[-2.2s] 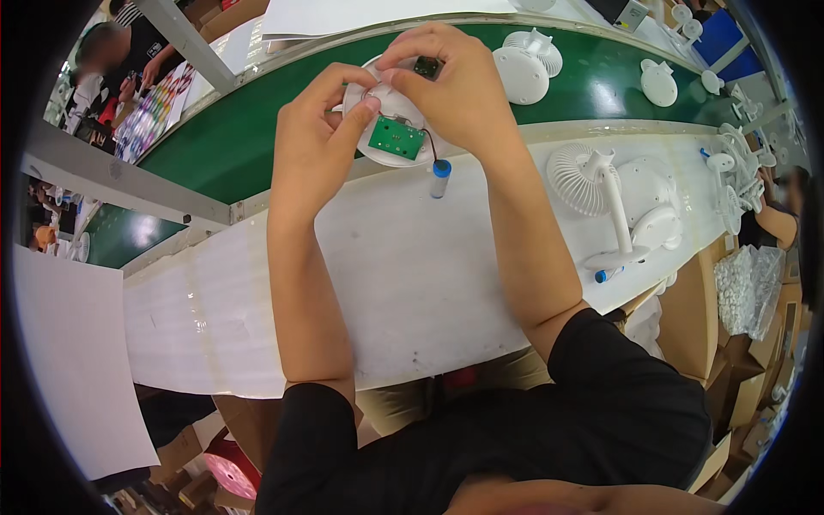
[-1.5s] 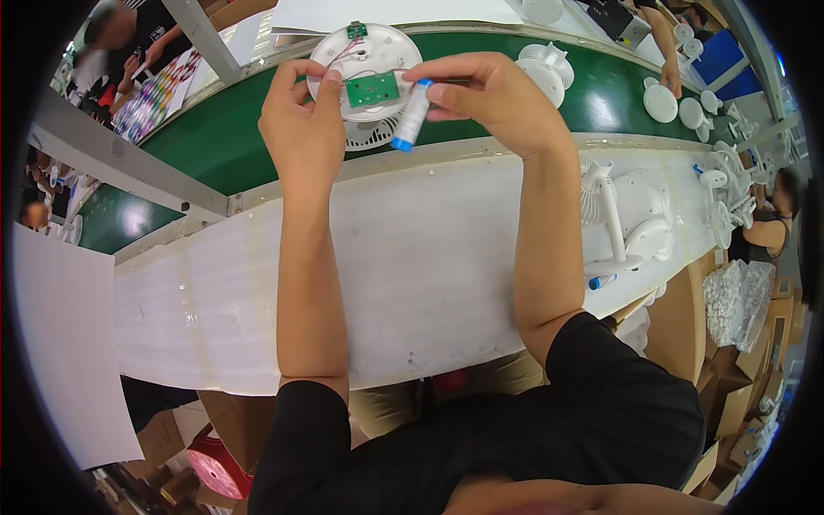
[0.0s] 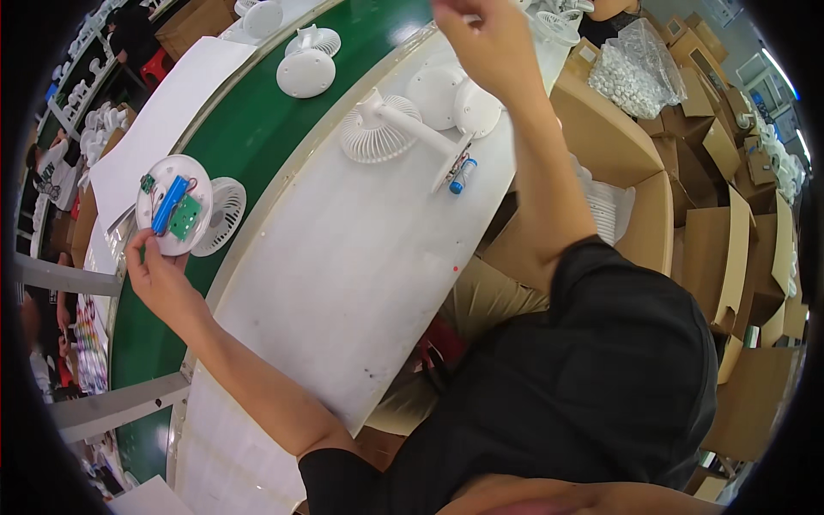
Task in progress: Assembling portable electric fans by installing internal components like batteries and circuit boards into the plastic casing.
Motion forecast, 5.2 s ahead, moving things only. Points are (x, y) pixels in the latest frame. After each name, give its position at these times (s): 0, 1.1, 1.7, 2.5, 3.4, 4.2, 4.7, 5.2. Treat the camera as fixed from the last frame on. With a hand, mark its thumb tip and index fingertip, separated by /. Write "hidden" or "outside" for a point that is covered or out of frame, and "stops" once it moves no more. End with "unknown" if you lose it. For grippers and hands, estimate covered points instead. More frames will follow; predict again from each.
white portable fan: (191, 209) (230, 208) (207, 218) (231, 198) (145, 210) (175, 202) (158, 323) (162, 322)
round white base cover: hidden (428, 86) (245, 171) (231, 189) (195, 256) (233, 286) (194, 395) (187, 414)
blue cylindrical battery: (169, 206) (212, 203) (202, 220) hidden hidden hidden hidden hidden
left hand: (149, 234)/(149, 229) (199, 239)/(176, 218) (205, 243)/(180, 224) (216, 225)/(198, 207) (230, 304)/(154, 269) (208, 314)/(196, 255) (126, 423)/(126, 390) (128, 464)/(129, 390)
right hand: (440, 19)/(434, 5) (459, 100)/(439, 34) (243, 151)/(229, 128) (220, 152)/(214, 142) (221, 312)/(151, 199) (259, 334)/(186, 275) (236, 400)/(153, 370) (219, 407)/(160, 350)

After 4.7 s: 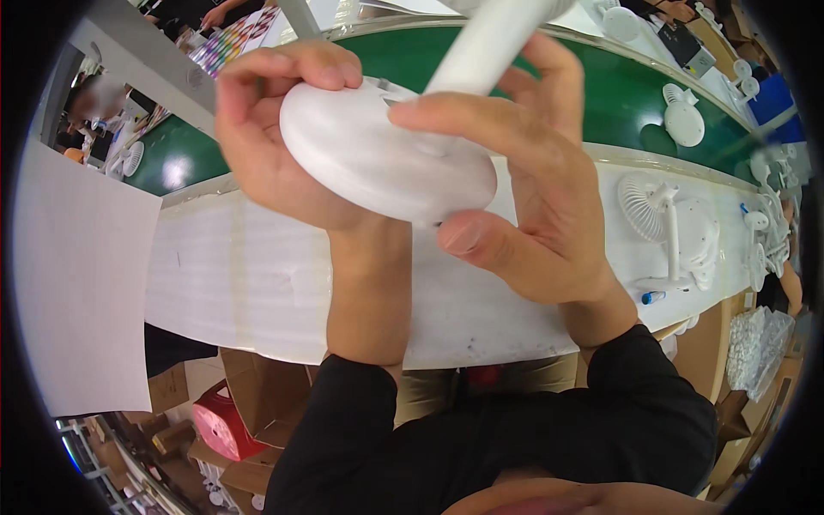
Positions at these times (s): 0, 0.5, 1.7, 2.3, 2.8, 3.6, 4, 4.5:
white portable fan: (451, 90) (522, 116) (409, 81) (505, 93) (604, 138) (393, 41) (383, 28) (397, 31)
round white base cover: (380, 174) (381, 187) (286, 185) (326, 220) (343, 256) (370, 86) (357, 53) (384, 49)
left hand: (212, 98)/(278, 75) (218, 142)/(383, 90) (97, 216)/(229, 166) (110, 207)/(281, 172) (127, 229)/(330, 148) (245, 56)/(264, 40) (194, 62)/(202, 53) (250, 35)/(260, 32)
right hand: (426, 228)/(402, 110) (411, 217)/(371, 96) (318, 242)/(304, 75) (365, 275)/(332, 51) (380, 326)/(344, 33) (380, 101)/(370, 70) (372, 54)/(369, 39) (555, 12)/outside

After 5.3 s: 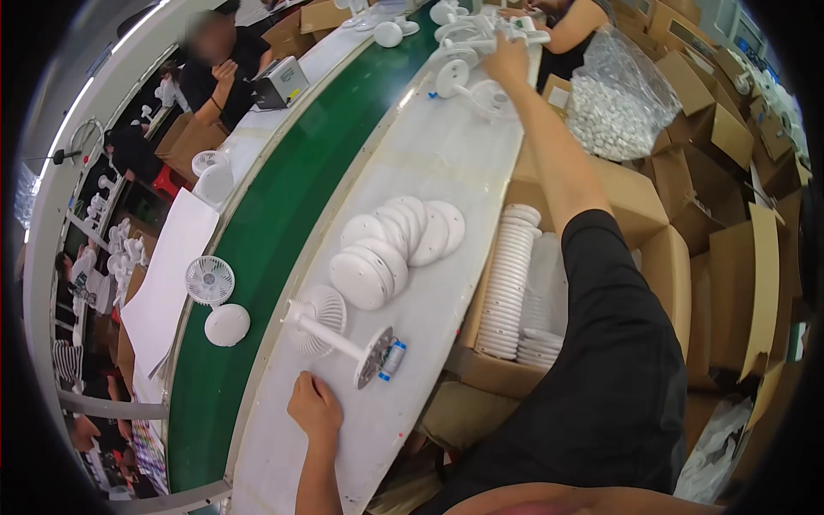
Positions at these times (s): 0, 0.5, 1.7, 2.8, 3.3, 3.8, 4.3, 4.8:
white portable fan: (496, 32) (515, 24) (282, 285) (322, 308) (322, 300) (305, 320) (307, 322) (264, 350)
blue cylindrical battery: hidden hidden (310, 250) (387, 343) stops
left hand: (317, 383)/(317, 385) (336, 407)/(336, 409) (238, 284)/(250, 267) (304, 314)/(282, 322) (313, 310)/(300, 318) (264, 323)/(256, 311) (263, 335)/(255, 315) (240, 386)/(234, 371)
right hand: (488, 55)/(494, 34) (526, 34)/(526, 27) (308, 311)/(288, 302) (285, 281)/(283, 277) (285, 271)/(275, 274) (268, 292)/(257, 293) (265, 297)/(249, 296) (253, 263)/(253, 258)

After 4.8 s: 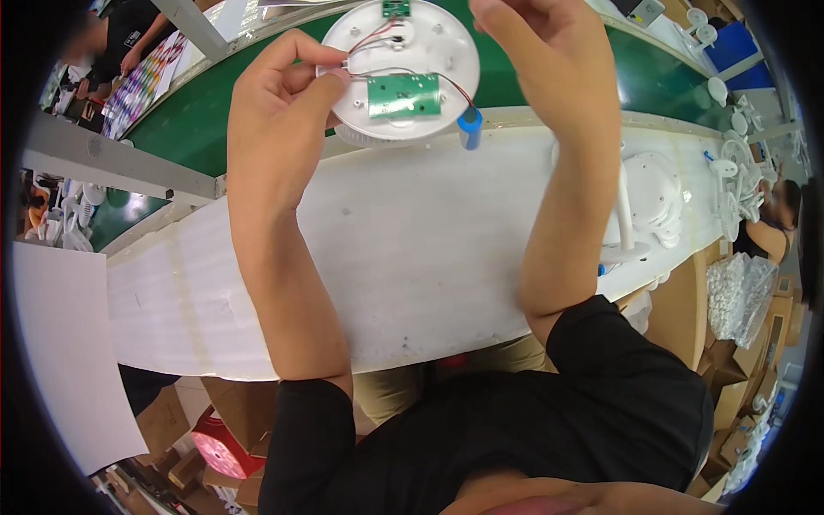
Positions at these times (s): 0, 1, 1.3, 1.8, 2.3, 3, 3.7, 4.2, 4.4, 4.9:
white portable fan: (399, 75) (423, 63) (416, 61) (383, 56) (365, 46) (549, 93) (434, 57) (423, 57) (428, 57) (454, 55)
round white base cover: hidden hidden hidden hidden (623, 154) (652, 175) (519, 170) (491, 100) (461, 50) (461, 51)
blue cylindrical battery: (470, 127) (426, 38) (416, 38) (372, 27) (356, 26) (549, 86) (434, 45) (433, 51) hidden hidden
left hand: (338, 79)/(351, 64) (366, 67)/(376, 48) (362, 67)/(375, 34) (326, 42)/(331, 21) (306, 32)/(315, 17) (509, 90)/(525, 78) (379, 71)/(387, 30) (393, 63)/(390, 20) (400, 64)/(399, 21) (413, 53)/(413, 26)
right hand: (476, 19)/(475, 17) (451, 26)/(446, 17) (450, 14)/(463, 12) (401, 14)/(417, 9) (666, 104)/(659, 110) (659, 181)/(663, 156) (532, 188)/(538, 138) (528, 94)/(525, 60) (494, 35)/(491, 11) (493, 30)/(487, 17)

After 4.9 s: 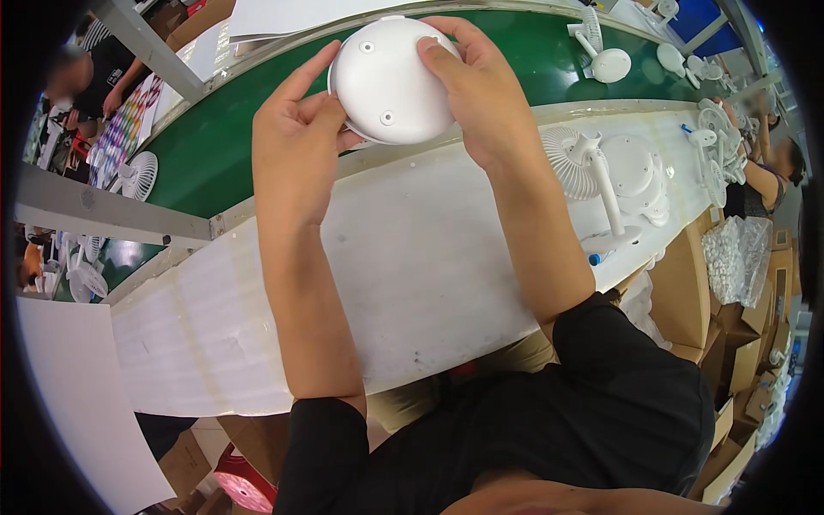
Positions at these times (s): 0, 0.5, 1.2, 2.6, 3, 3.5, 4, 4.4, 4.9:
white portable fan: (386, 88) (381, 71) (328, 85) (382, 145) (361, 134) (372, 129) (384, 115) (393, 109) (412, 97)
round white base cover: (397, 80) (394, 91) (333, 202) (259, 302) (268, 299) (258, 285) (268, 287) (251, 276) (261, 273)
left hand: (335, 97)/(335, 62) (337, 114)/(311, 47) (229, 319)/(194, 187) (62, 342)/(90, 307) (75, 408)/(106, 260) (95, 335)/(157, 288) (64, 351)/(123, 301) (58, 280)/(137, 248) (71, 343)/(133, 259)
right hand: (427, 48)/(421, 32) (438, 69)/outside (341, 289)/(370, 95) (314, 382)/(189, 211) (288, 317)/(200, 161) (275, 339)/(218, 182) (292, 390)/(204, 169) (298, 380)/(202, 142) (308, 392)/(210, 111)

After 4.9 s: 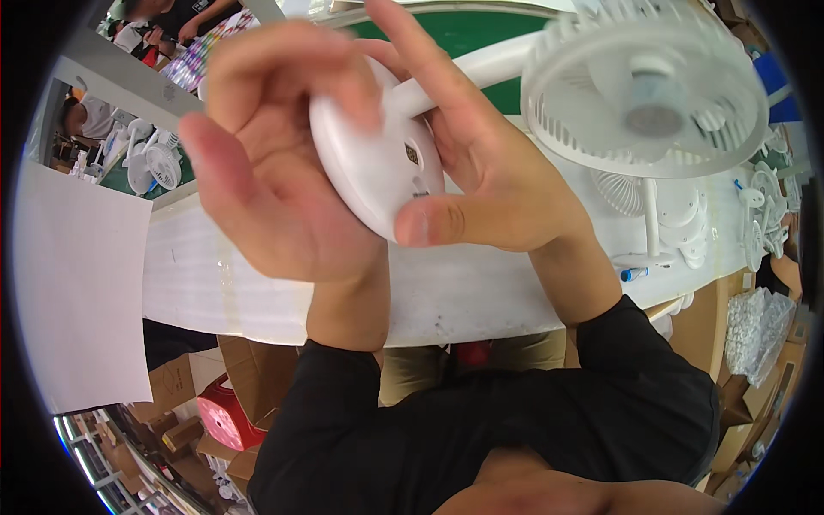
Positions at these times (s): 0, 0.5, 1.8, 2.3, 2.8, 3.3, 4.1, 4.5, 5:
white portable fan: (502, 77) (528, 98) (510, 37) (553, 59) (552, 48) stops
round white base cover: (348, 167) (365, 180) (467, 64) (540, 70) (544, 60) stops
white portable fan: hidden hidden hidden hidden hidden (776, 224) (737, 182) (750, 195) (766, 166)
left hand: (190, 114)/(334, 57) (174, 122)/(351, 34) (320, 36)/(351, 31) (504, 174)/(524, 145) (493, 124)/(520, 78) (558, 154)/(565, 148) (391, 191)/(385, 195) (426, 184)/(420, 185) (482, 170)/(477, 169)
right hand: (384, 236)/(369, 23) (391, 265)/(374, 5) (481, 86)/(462, 40) (554, 56)/(547, 33) (524, 111)/(511, 83) (731, 254)/(736, 244) (721, 196)/(731, 198) (740, 209)/(741, 218) (780, 189)/(775, 191)

